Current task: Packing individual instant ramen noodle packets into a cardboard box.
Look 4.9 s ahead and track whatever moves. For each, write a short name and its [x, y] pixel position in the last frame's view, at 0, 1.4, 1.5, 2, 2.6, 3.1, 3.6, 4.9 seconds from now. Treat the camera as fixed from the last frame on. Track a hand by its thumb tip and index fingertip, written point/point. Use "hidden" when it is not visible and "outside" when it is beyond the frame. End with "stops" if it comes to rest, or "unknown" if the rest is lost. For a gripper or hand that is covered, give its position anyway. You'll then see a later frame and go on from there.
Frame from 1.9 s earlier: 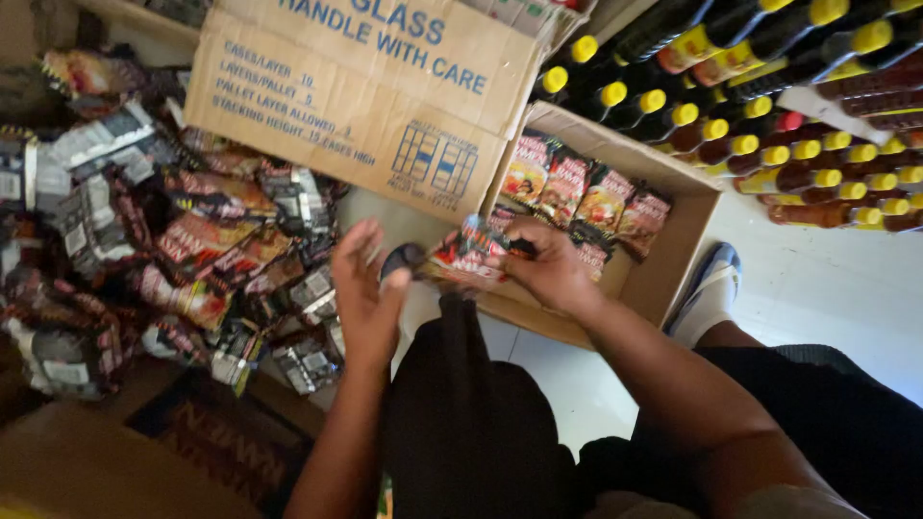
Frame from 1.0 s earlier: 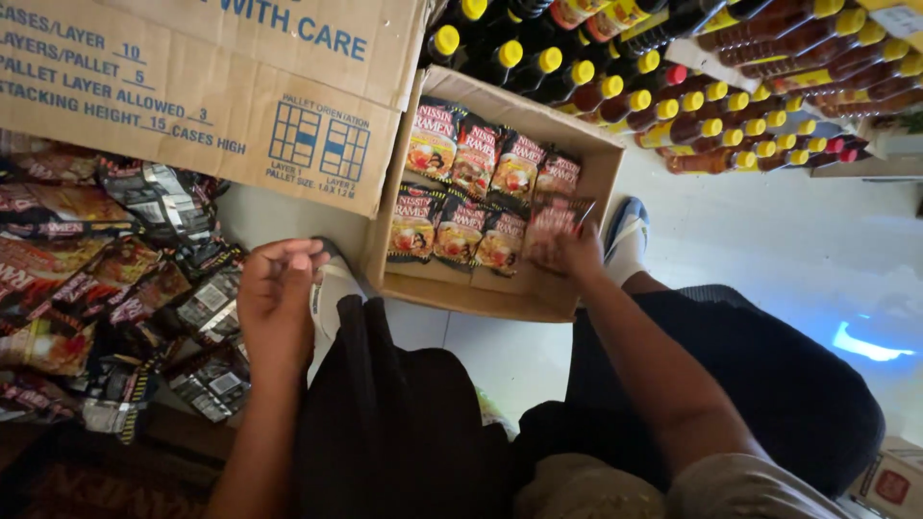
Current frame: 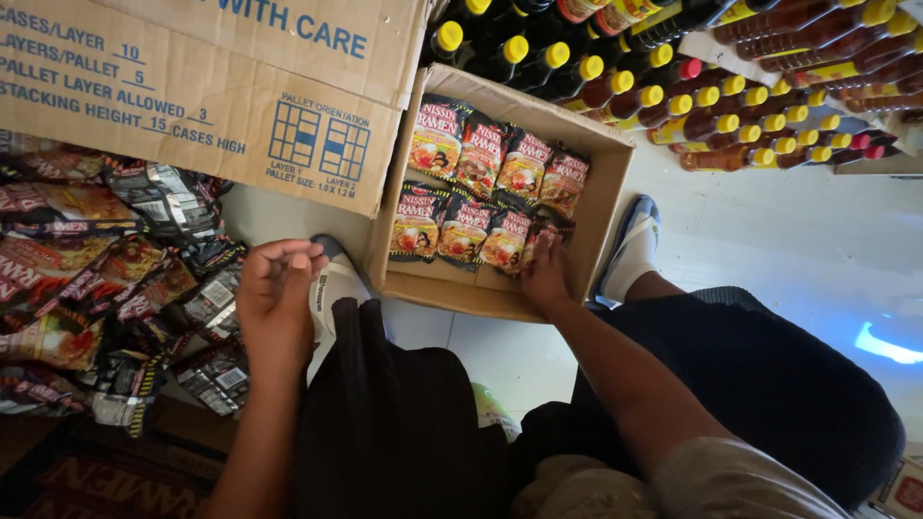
red and black ramen packet: [547, 238] [498, 276] stops
red and black ramen packet: hidden [260, 346] [264, 339] [279, 290] [274, 316] [307, 312] [442, 186] [406, 113]
red and black ramen packet: [218, 379] [218, 379] [218, 379] [218, 379] [218, 379] [218, 379] [218, 379] [196, 365]
left hand: [302, 256]/[299, 246] [303, 339]/[239, 337] [306, 334]/[251, 339] [264, 335]/[244, 293] [278, 313]/[181, 278] [327, 331]/[299, 295] [261, 300]/[248, 282] [218, 367]/[175, 393]
right hand: [523, 268]/[545, 233] [342, 316]/[323, 304] [333, 316]/[318, 306] [319, 303]/[304, 270] [336, 321]/[318, 258] [363, 286]/[373, 225] [462, 208]/[470, 182] [414, 164]/[405, 129]

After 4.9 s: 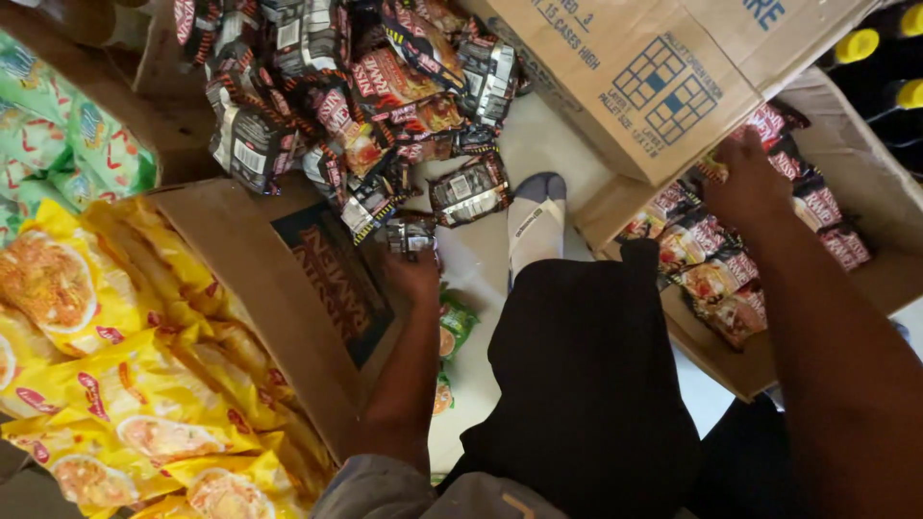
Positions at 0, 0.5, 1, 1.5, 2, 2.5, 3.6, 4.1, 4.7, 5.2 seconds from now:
red and black ramen packet: [747, 136] [770, 176] stops
red and black ramen packet: [411, 235] [432, 250] [533, 226] [607, 254] [623, 210] [764, 225] [694, 229] [705, 239] stops
red and black ramen packet: [469, 189] [469, 189] [469, 189] [469, 189] [469, 189] [469, 189] [479, 198] [502, 201] [555, 205] [543, 189]
left hand: [420, 247]/[381, 245] [438, 245]/[427, 237] [535, 264]/[512, 215] [571, 226]/[564, 199] [563, 231]/[554, 223] [564, 236]/[565, 226] [461, 209]/[451, 210] [491, 220]/[484, 217] [560, 246]/[561, 232] [507, 187]/[504, 198]
right hand: [706, 184]/[719, 149] [658, 239]/[660, 220] [518, 267]/[517, 215] [597, 262]/[594, 230] [615, 256]/[577, 243] [785, 226]/[782, 211] [649, 271]/[640, 235] [646, 251]/[646, 246] [573, 238]/[573, 207] [575, 243]/[573, 224]

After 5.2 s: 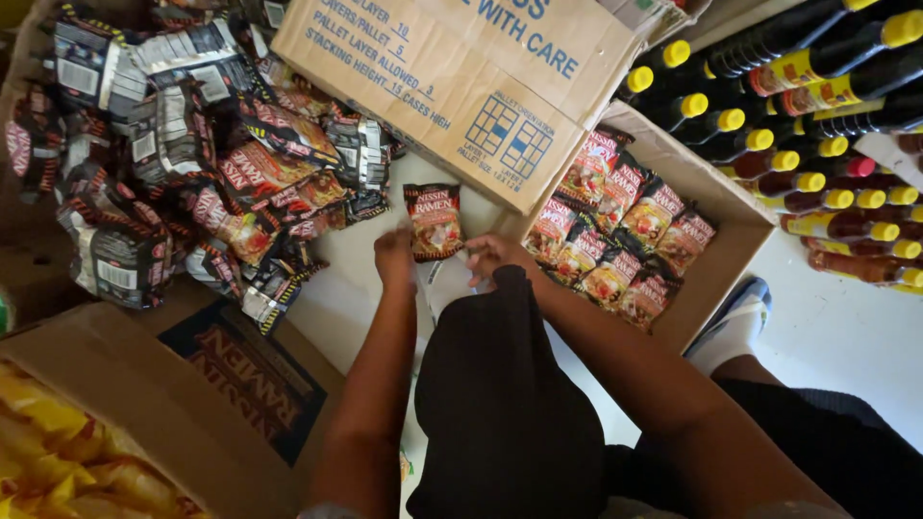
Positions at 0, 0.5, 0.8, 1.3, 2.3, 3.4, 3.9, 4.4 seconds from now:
red and black ramen packet: [434, 221] [435, 235] [455, 261] [571, 220] [631, 194] [635, 200] stops
red and black ramen packet: [261, 172] [261, 172] [261, 172] [261, 172] [261, 172] [258, 194] [285, 237] [447, 274]
left hand: [404, 227]/[405, 238] [439, 252]/[433, 234] [449, 267]/[440, 243] [444, 239]/[439, 212] [402, 232]/[401, 221] [246, 219]/[260, 232] [287, 259]/[273, 256] [428, 256]/[393, 204]
right hand: [474, 262]/[469, 245] [471, 245]/[483, 222] [468, 268]/[467, 253] [579, 248]/[582, 224] [598, 229]/[607, 202] [553, 239]/[557, 207] [510, 257]/[509, 234] [472, 272]/[463, 240]

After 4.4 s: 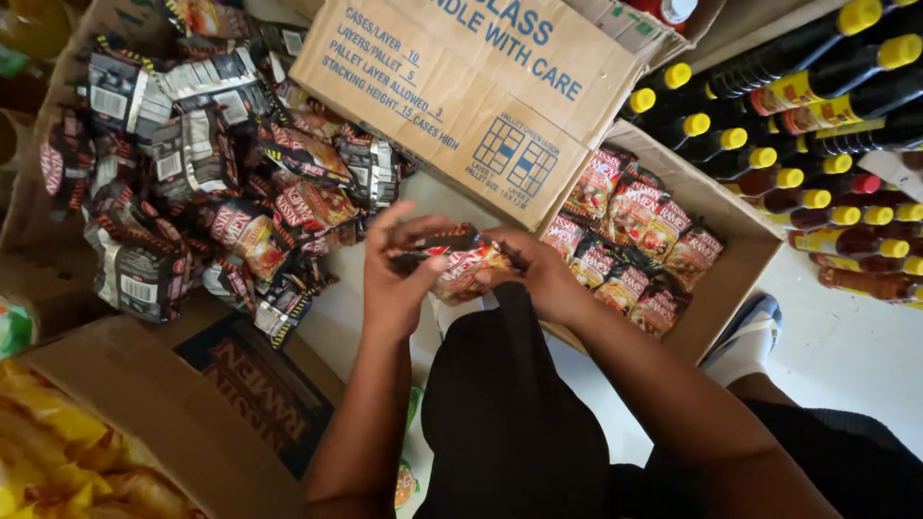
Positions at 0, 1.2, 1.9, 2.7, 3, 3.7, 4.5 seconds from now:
red and black ramen packet: [459, 264] [605, 277] [612, 263] [604, 268] stops
red and black ramen packet: [310, 206] [310, 206] [310, 206] [334, 220] [434, 243] [517, 270] [627, 267]
left hand: [441, 257]/[411, 208] [380, 231]/[392, 238] [376, 236]/[387, 245] [325, 239]/[306, 247] [415, 258]/[394, 239] [470, 237]/[469, 240] [469, 246]/[456, 215]
right hand: [483, 275]/[475, 246] [617, 281]/[622, 296] [577, 288]/[597, 275] [563, 268]/[574, 270] [482, 269]/[498, 215] [524, 298]/[527, 265] [614, 289]/[617, 273]

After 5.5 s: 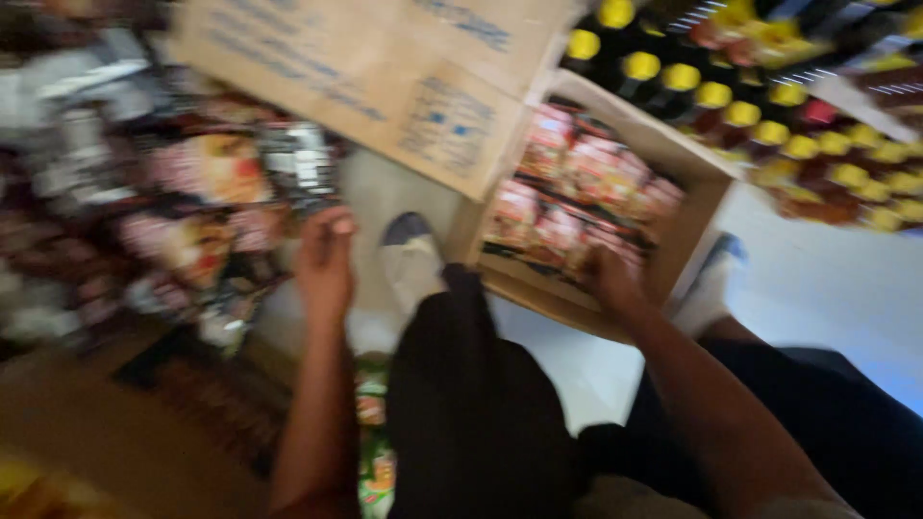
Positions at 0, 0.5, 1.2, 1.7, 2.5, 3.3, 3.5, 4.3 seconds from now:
red and black ramen packet: [609, 254] [605, 254] [615, 271] stops
red and black ramen packet: [298, 163] [296, 154] [357, 187] [514, 218] [578, 244] [639, 209] [640, 211] [664, 190]
left hand: [344, 225]/[344, 216] [342, 189]/[329, 174] [345, 210]/[330, 213] [476, 238]/[454, 175] [534, 205]/[537, 186] [496, 202]/[486, 171] [488, 202]/[480, 177] [469, 171]/[470, 158]
right hand: [579, 279]/[589, 269] [573, 271]/[583, 258] [534, 239]/[536, 239] [497, 256]/[521, 190] [566, 264]/[572, 232] [637, 234]/[641, 223] [642, 222]/[652, 220] [592, 211]/[613, 210]

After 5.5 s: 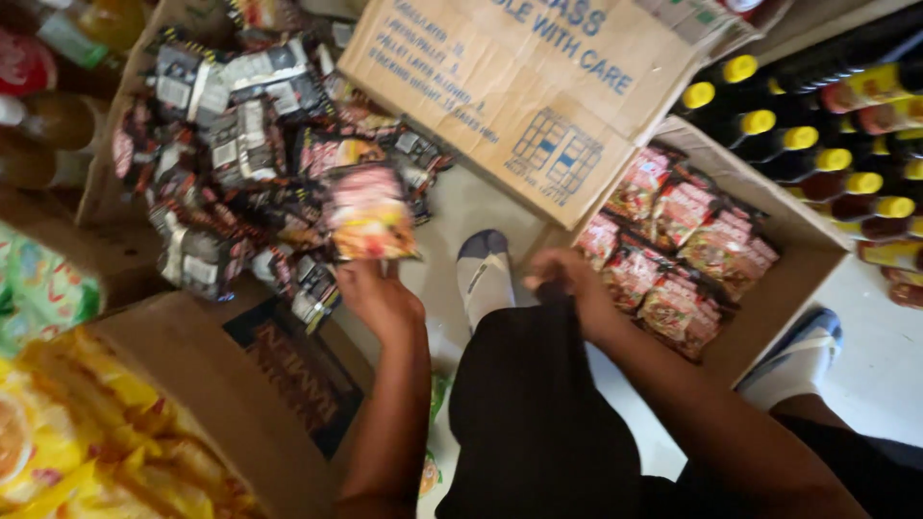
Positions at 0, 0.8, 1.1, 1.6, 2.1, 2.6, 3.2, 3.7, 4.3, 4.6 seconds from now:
black ramen packet with yellow-striped edges: [368, 213] [527, 267] [545, 265] [752, 264] [743, 263] [731, 264] [740, 255] [747, 258] stops
black ramen packet with yellow-striped edges: [340, 154] [340, 154] [340, 154] [340, 154] [340, 154] [340, 154] [340, 154] [340, 154] [323, 183] [334, 173]
left hand: [359, 250]/[357, 248] [496, 254]/[498, 247] [493, 248]/[498, 259] [448, 231]/[455, 231] [443, 232]/[450, 229] [435, 239]/[442, 237] [434, 242]/[441, 240] [437, 239]/[441, 239] [333, 202]/[328, 202] [312, 175]/[319, 182]
right hand: [531, 284]/[540, 266] [522, 291]/[532, 252] [545, 297]/[553, 258] [741, 272]/[773, 269] [737, 268]/[776, 270] [731, 271]/[780, 263] [697, 279]/[741, 253] [657, 285]/[670, 263] [681, 259]/[690, 247] [653, 250]/[651, 230]

